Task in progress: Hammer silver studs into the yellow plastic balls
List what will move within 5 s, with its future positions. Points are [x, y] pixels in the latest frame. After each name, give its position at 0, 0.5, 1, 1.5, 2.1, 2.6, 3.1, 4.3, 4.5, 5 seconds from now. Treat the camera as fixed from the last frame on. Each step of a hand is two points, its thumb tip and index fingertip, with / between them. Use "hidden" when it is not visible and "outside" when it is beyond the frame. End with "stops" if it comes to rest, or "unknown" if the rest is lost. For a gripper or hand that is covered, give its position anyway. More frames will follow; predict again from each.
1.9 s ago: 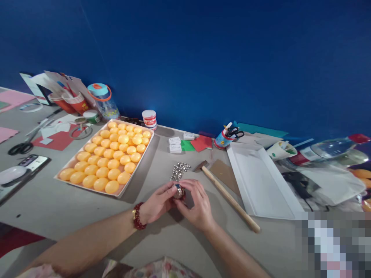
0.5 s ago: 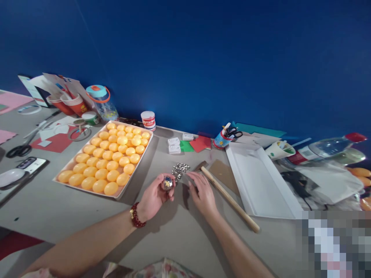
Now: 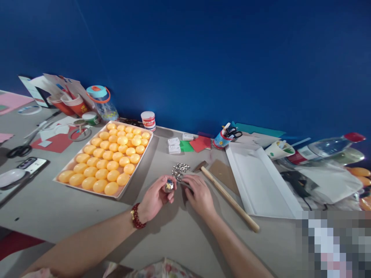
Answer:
ball covered in silver studs: [169, 185] [171, 188] [173, 189] [176, 189] stops
small silver stud: hidden [182, 182] [188, 181] [185, 190] [182, 191] stops
left hand: [168, 178]/[174, 182] [168, 179]/[177, 184] [173, 190]/[180, 184] [175, 189]/[179, 185] stops
right hand: [188, 188]/[182, 182] [189, 185]/[182, 183] [190, 183]/[189, 180] [187, 189]/[190, 191] [184, 191]/[185, 194] stops

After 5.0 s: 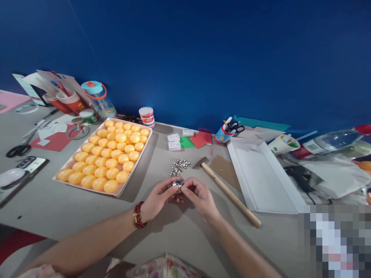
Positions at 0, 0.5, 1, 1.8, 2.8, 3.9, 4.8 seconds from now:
ball covered in silver studs: [178, 186] [177, 183] [175, 180] [173, 177] [173, 178] [170, 179] [176, 182]
wooden-handled hammer: [229, 192] [229, 192] [233, 191] [212, 195] [214, 195] [230, 192] [227, 194]
left hand: [177, 187]/[181, 181] [174, 182]/[180, 176] [175, 184]/[178, 173] [174, 181]/[175, 174] [173, 181]/[175, 173] [170, 179]/[175, 173] [173, 183]/[179, 174]
right hand: [183, 188]/[186, 191] [200, 178]/[200, 176] [219, 175]/[215, 169] [204, 189]/[196, 183] [204, 189]/[197, 183] [215, 176]/[214, 170] [188, 186]/[183, 185]

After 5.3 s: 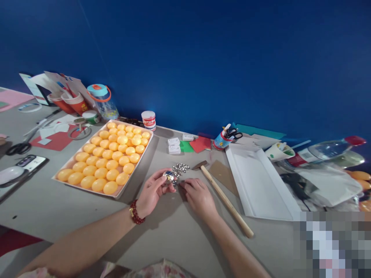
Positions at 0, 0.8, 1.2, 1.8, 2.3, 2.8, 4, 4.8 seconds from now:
ball covered in silver studs: [169, 177] [168, 176] [169, 178] [175, 185] [178, 188] stops
left hand: [166, 176]/[171, 170] [165, 175]/[169, 169] [167, 178]/[171, 172] [173, 186]/[177, 177] [175, 189]/[180, 181] [175, 188]/[180, 181] [179, 193]/[182, 181] [178, 192]/[181, 182]
right hand: [188, 191]/[181, 186] [184, 193]/[178, 189] [185, 192]/[181, 189] [188, 189]/[187, 188] [190, 190]/[186, 189] [190, 189]/[188, 191] [184, 194]/[185, 198] [186, 193]/[187, 197]

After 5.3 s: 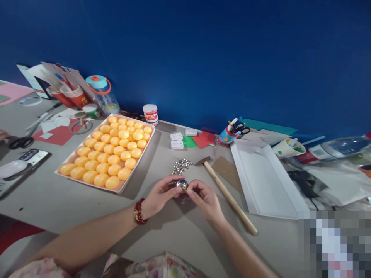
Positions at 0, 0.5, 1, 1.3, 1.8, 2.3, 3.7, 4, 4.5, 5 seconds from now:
right hand: [190, 190]/[190, 194] [189, 189]/[189, 194] [189, 189]/[189, 194] [188, 188]/[189, 193] [189, 188]/[189, 193] [188, 188]/[189, 194] [187, 188]/[189, 192] [188, 188]/[189, 192] [203, 181]/[202, 187] [217, 181]/[215, 174]

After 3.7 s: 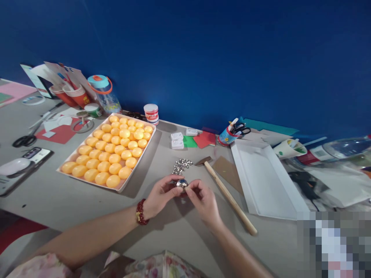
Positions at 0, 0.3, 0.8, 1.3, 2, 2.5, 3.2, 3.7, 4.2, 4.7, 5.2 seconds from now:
ball covered in silver studs: [181, 185] [182, 185] [180, 183] [178, 184] [176, 178] [174, 177] [174, 177] [174, 177] [173, 176] [168, 177] [167, 179]
wooden-handled hammer: [228, 195] [228, 195] [228, 195] [231, 195] [220, 199] [213, 201] [214, 200] [215, 199] [212, 198] [222, 188] [232, 195]
left hand: [182, 189]/[183, 178] [183, 189]/[183, 179] [180, 186]/[183, 176] [178, 187]/[182, 177] [180, 187]/[181, 170] [178, 183]/[179, 169] [178, 183]/[179, 169] [179, 183]/[179, 168] [177, 182]/[177, 167] [168, 172]/[172, 172] [167, 174]/[172, 177]
right hand: [187, 187]/[189, 192] [188, 188]/[190, 191] [203, 181]/[202, 187] [217, 181]/[215, 174] [210, 193]/[204, 183] [203, 194]/[194, 185] [204, 192]/[195, 185] [204, 191]/[196, 184] [202, 191]/[195, 186] [213, 180]/[210, 175] [217, 175]/[217, 173]

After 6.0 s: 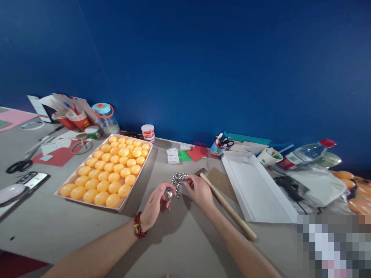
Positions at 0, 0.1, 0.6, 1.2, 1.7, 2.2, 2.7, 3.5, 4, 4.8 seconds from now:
ball covered in silver studs: [168, 194] [168, 194] [172, 192] [174, 193] [177, 195] stops
small silver stud: [184, 180] [184, 181] [189, 187] [189, 190] [186, 198] stops
left hand: [164, 185]/[174, 192] [165, 186]/[174, 190] [169, 190]/[176, 184] [172, 193]/[177, 184] [177, 197]/[180, 185] [180, 199]/[181, 188] stops
right hand: [187, 183]/[186, 181] [186, 180]/[185, 181] [190, 185]/[191, 188] [189, 191]/[192, 191] [187, 197]/[191, 198] [185, 200]/[186, 200] [185, 198]/[187, 201] [186, 197]/[187, 201] stops

